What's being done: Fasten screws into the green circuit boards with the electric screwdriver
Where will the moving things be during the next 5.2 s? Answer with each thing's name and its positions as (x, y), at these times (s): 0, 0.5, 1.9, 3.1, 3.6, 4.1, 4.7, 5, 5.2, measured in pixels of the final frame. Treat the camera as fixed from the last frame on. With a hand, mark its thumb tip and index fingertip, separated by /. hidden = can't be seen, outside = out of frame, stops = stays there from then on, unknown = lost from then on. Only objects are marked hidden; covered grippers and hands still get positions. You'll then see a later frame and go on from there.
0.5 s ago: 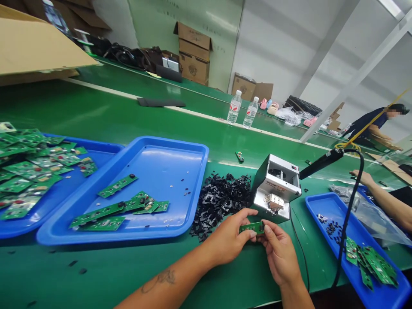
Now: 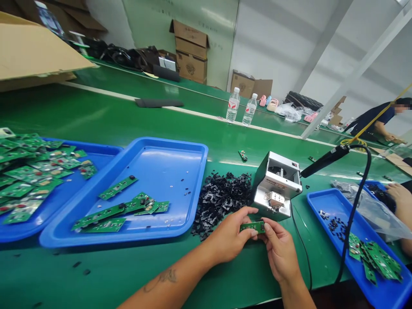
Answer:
black electric screwdriver: (324, 161) (324, 161) (345, 183) (339, 192) (332, 195) (324, 179) (326, 178) (308, 166) (306, 164)
small green circuit board: (252, 227) (253, 226) (258, 206) (255, 206) (254, 206) (252, 207) stops
left hand: (254, 232)/(260, 213) (256, 233)/(262, 230) (262, 207)/(262, 215) (261, 208)/(264, 217) stops
right hand: (264, 224)/(259, 219) (264, 226)/(259, 222) (311, 191)/(335, 169) (290, 186)/(325, 171) (280, 189)/(303, 177) (288, 185)/(314, 172) (278, 178)/(312, 161) (266, 175)/(289, 159) (267, 174)/(288, 158)

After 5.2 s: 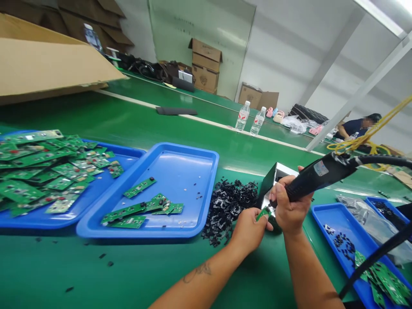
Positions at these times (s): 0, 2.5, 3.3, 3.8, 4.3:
black electric screwdriver: (313, 177) (333, 174) stops
small green circuit board: (263, 215) (262, 164) stops
small green circuit board: hidden (156, 200) (240, 195) (248, 206) (251, 219)
small black plastic clip: hidden (234, 228) (239, 234) (256, 240) (253, 246)
left hand: (266, 218)/(270, 227) (176, 201)/(173, 193) (242, 193)/(241, 203) (253, 207)/(250, 214) (260, 224)/(255, 226)
right hand: (277, 184)/(298, 170) (234, 230)/(231, 229) (243, 237)/(239, 237) (261, 240)/(257, 232) (257, 250)/(252, 250)

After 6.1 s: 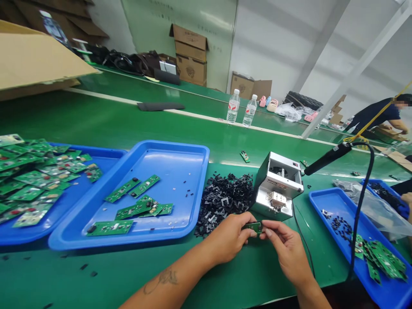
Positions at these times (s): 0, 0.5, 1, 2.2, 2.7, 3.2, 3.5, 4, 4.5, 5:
black electric screwdriver: (327, 159) (329, 160) (350, 176) (346, 180) (335, 176) (361, 205) (333, 183) (352, 186) (349, 185) (343, 195)
small green circuit board: (253, 227) (258, 207) stops
left hand: (254, 232)/(257, 235) (264, 210)/(261, 213) (264, 209)/(263, 215) (267, 208)/(265, 213) (267, 208)/(265, 215) (267, 208)/(264, 213) stops
right hand: (268, 230)/(264, 224) (313, 159)/(333, 161) (316, 179)/(337, 165) (297, 180)/(337, 164) (295, 177)/(337, 162) (300, 194)/(353, 182) (293, 187)/(322, 173) (298, 182)/(340, 168) (296, 183)/(328, 170) (287, 189)/(335, 174)

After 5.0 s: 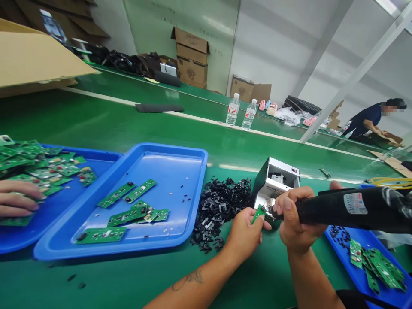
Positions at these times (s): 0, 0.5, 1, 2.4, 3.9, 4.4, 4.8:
black electric screwdriver: (344, 209) (351, 208) (334, 191) (319, 182) (344, 242) (337, 209) (334, 192)
small green circuit board: (259, 214) (259, 215) (259, 215) (258, 213) (279, 157) (246, 169) (246, 169)
left hand: (266, 215)/(263, 218) (266, 215)/(263, 219) (266, 215)/(263, 218) (264, 217)/(262, 219) (268, 156)/(266, 154) unknown
right hand: (286, 198)/(335, 183) (293, 198)/(335, 185) (295, 189)/(317, 181) (274, 186)/(309, 166) (296, 230)/(302, 230) unknown

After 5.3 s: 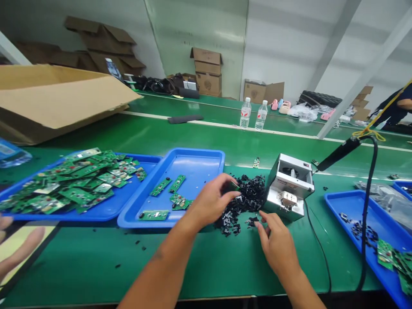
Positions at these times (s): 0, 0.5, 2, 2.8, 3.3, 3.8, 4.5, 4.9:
black electric screwdriver: (337, 154) (337, 154) (337, 154) (333, 155) (372, 171) (337, 182) (350, 182) (341, 181)
small green circuit board: (230, 185) (259, 209) (268, 230) (269, 204) stops
small black plastic clip: (255, 221) (272, 220) (274, 229) hidden hidden hidden hidden hidden
left hand: (238, 191)/(237, 187) (260, 213)/(266, 208) (267, 231)/(276, 232) (276, 205)/(274, 211) (276, 204)/(274, 212) (275, 204)/(274, 212) stops
right hand: (259, 223)/(257, 213) (274, 220)/(272, 217) (275, 224)/(270, 224) (319, 161)/(349, 162) (339, 170)/(365, 161) (299, 183)/(322, 171) (303, 180)/(341, 164) (294, 182)/(323, 165)

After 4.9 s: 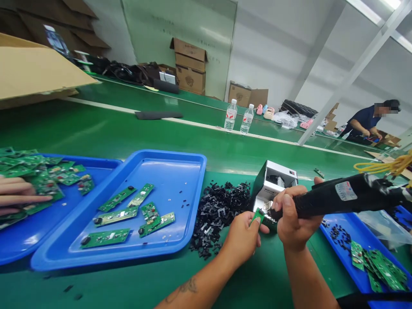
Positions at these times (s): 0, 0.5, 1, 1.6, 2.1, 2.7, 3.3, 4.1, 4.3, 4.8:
black electric screwdriver: (335, 197) (341, 202) (332, 194) (322, 193) (308, 182) (344, 220) (342, 181) stops
small green circuit board: (257, 216) (258, 218) (257, 218) (255, 220) (254, 222) (230, 166) (225, 166) stops
small green circuit board: (150, 212) (150, 212) (150, 212) (150, 212) (150, 212) (150, 212) (146, 220) (238, 220) (255, 234) (255, 243)
small black plastic clip: hidden hidden hidden hidden hidden (234, 239) (234, 241) (257, 227) (265, 227) (261, 237)
left hand: (263, 216)/(264, 228) (262, 216)/(264, 227) (260, 218)/(264, 228) (261, 218)/(264, 224) (259, 218)/(264, 224) (234, 167)/(227, 155) (153, 209)/(146, 212) (243, 220)/(243, 221) (257, 239)/(261, 228) (253, 246)/(260, 229)
right hand: (286, 196)/(315, 178) (291, 198)/(324, 181) (292, 193)/(321, 178) (281, 190)/(316, 173) (271, 186)/(294, 168) (301, 222)/(336, 210) (243, 247)/(234, 235) (262, 225)/(253, 220) (270, 227)/(263, 221) (264, 235)/(257, 230)

